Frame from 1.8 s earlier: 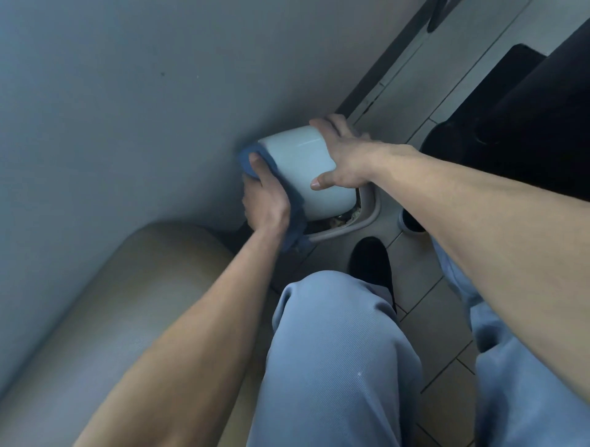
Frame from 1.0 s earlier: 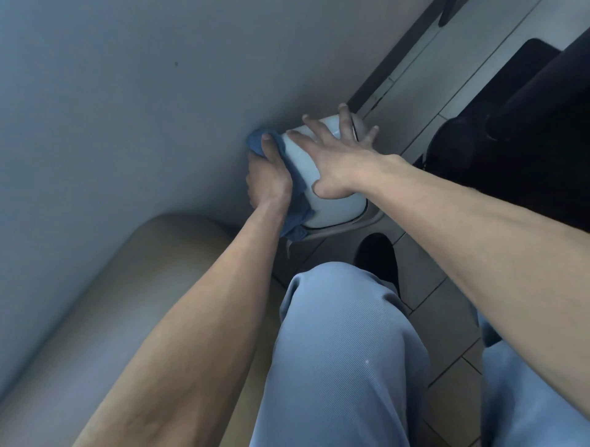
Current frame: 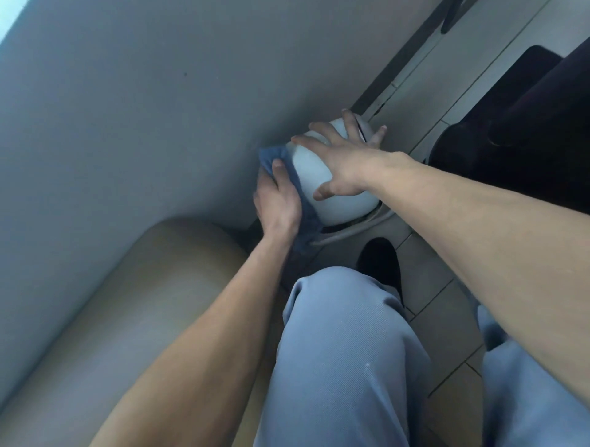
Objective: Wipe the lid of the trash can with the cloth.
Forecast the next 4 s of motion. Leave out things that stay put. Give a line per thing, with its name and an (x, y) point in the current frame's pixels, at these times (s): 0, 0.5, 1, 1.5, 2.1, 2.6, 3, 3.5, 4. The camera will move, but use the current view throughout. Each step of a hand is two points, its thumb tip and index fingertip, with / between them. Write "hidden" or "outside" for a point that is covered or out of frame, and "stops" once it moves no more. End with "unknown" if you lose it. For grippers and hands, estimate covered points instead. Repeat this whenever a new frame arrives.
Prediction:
blue cloth: (295, 189) (305, 171) (299, 155) (310, 187) (323, 141) (317, 155) (315, 167) (312, 154) (309, 144)
small trash can with white swing lid: (332, 180) (347, 178) (343, 180) (347, 177) (353, 178) (352, 183) (352, 180) (349, 181) (342, 186)
left hand: (273, 162)/(279, 167) (302, 133)/(300, 149) (293, 145)/(292, 157) (301, 180)/(295, 173) (325, 116)/(322, 118) (319, 126)/(316, 125) (312, 165)/(307, 139) (311, 133)/(312, 136) (307, 127)/(311, 134)
right hand: (315, 195)/(297, 134) (332, 202)/(319, 129) (330, 199)/(352, 114) (323, 171)/(345, 111) (325, 170)/(342, 110) (324, 177)/(336, 116) (327, 173)/(343, 108) (321, 181)/(336, 114) (315, 184)/(331, 119)

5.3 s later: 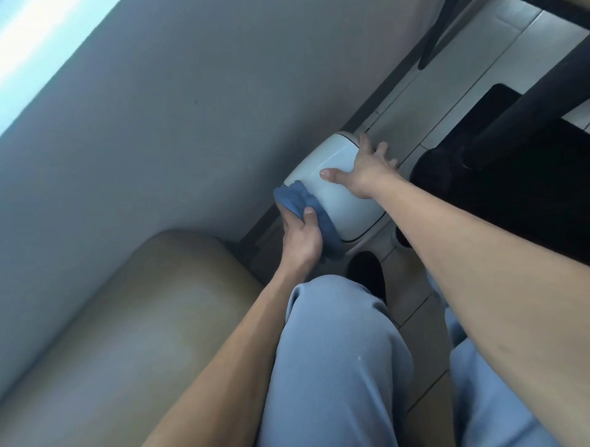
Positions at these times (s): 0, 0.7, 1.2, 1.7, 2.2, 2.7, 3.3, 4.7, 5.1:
blue cloth: (307, 210) (306, 206) (301, 175) (303, 179) (322, 161) (329, 152) (318, 149) (366, 131) (367, 137)
small trash can with white swing lid: (334, 191) (331, 184) (334, 179) (334, 178) (335, 180) (337, 185) stops
left hand: (307, 207)/(281, 196) (300, 199)/(282, 184) (314, 181)/(288, 147) (300, 160)/(288, 142) (339, 158)/(316, 130) (349, 132)/(330, 127) (317, 100)/(312, 120) (311, 153)/(303, 144) (312, 152)/(304, 141)
right hand: (323, 172)/(365, 135) (326, 163)/(374, 133) (324, 162)/(370, 132) (326, 163)/(371, 132) (339, 182)/(368, 129) (347, 187)/(370, 129) (343, 179)/(367, 126) (375, 135)/(370, 132) (372, 135)/(369, 134)

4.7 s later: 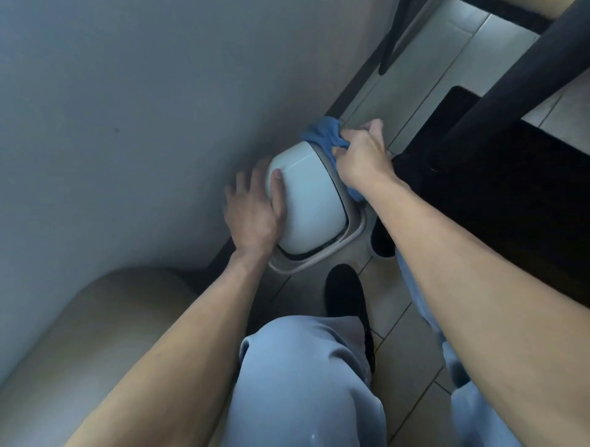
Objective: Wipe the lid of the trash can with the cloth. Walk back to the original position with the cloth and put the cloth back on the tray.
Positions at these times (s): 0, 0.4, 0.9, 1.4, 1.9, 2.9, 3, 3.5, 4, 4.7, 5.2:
blue cloth: (330, 143) (332, 149) (363, 201) (339, 157) (317, 134) (346, 165) (359, 193) (318, 131) (339, 170) (335, 177) (426, 263)
small trash can with white swing lid: (312, 203) (309, 202) (306, 196) (307, 194) (307, 194) (309, 195) (309, 196) (309, 197) (305, 196) (301, 228) (301, 228)
left hand: (273, 170)/(264, 160) (273, 170)/(265, 158) (268, 166)/(263, 155) (268, 165)/(261, 153) (266, 165)/(262, 154) (269, 165)/(265, 153) (270, 167)/(266, 154) (269, 168)/(266, 154) (264, 166)/(258, 158) (280, 143)/(263, 116) (409, 213)/(387, 189)
right hand: (339, 147)/(334, 144) (336, 146)/(334, 145) (355, 173)/(354, 175) (336, 147)/(334, 144) (314, 129)/(308, 127) (344, 154)/(335, 158) (357, 175)/(347, 185) (317, 127)/(308, 127) (341, 160)/(336, 157) (338, 148)/(328, 139) (461, 213)/(445, 198)

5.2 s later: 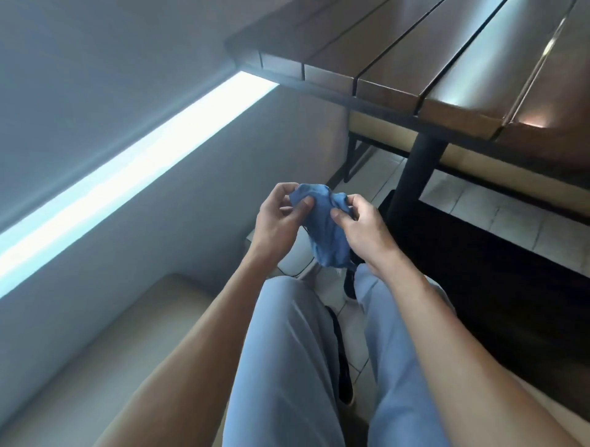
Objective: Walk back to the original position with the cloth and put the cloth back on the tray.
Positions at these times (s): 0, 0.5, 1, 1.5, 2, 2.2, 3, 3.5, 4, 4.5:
blue cloth: (324, 221) (319, 220) (279, 129) outside hidden hidden hidden hidden hidden hidden
left hand: (311, 199)/(308, 196) (313, 180)/(312, 173) (275, 99)/(275, 92) outside unknown
right hand: (334, 208)/(331, 205) (326, 196)/(332, 203) (273, 132)/(284, 136) outside unknown

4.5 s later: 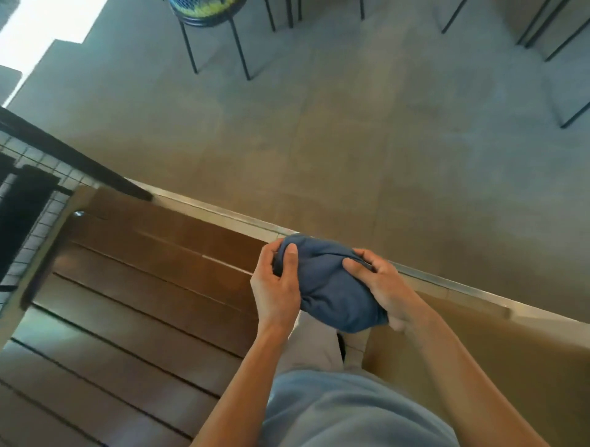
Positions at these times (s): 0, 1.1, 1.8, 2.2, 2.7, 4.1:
blue cloth: (329, 283) (320, 84) (276, 49) (202, 50) (134, 55) (39, 157)
left hand: (291, 246)/(293, 243) (284, 69)/(284, 68) (241, 49)/(240, 49) (167, 54)/(166, 55) (104, 67)/(102, 68) (33, 176)/(34, 179)
right hand: (343, 257)/(339, 253) (321, 67)/(318, 71) (270, 37)/(267, 40) (194, 40)/(193, 46) (122, 51)/(119, 55) (27, 166)/(32, 171)

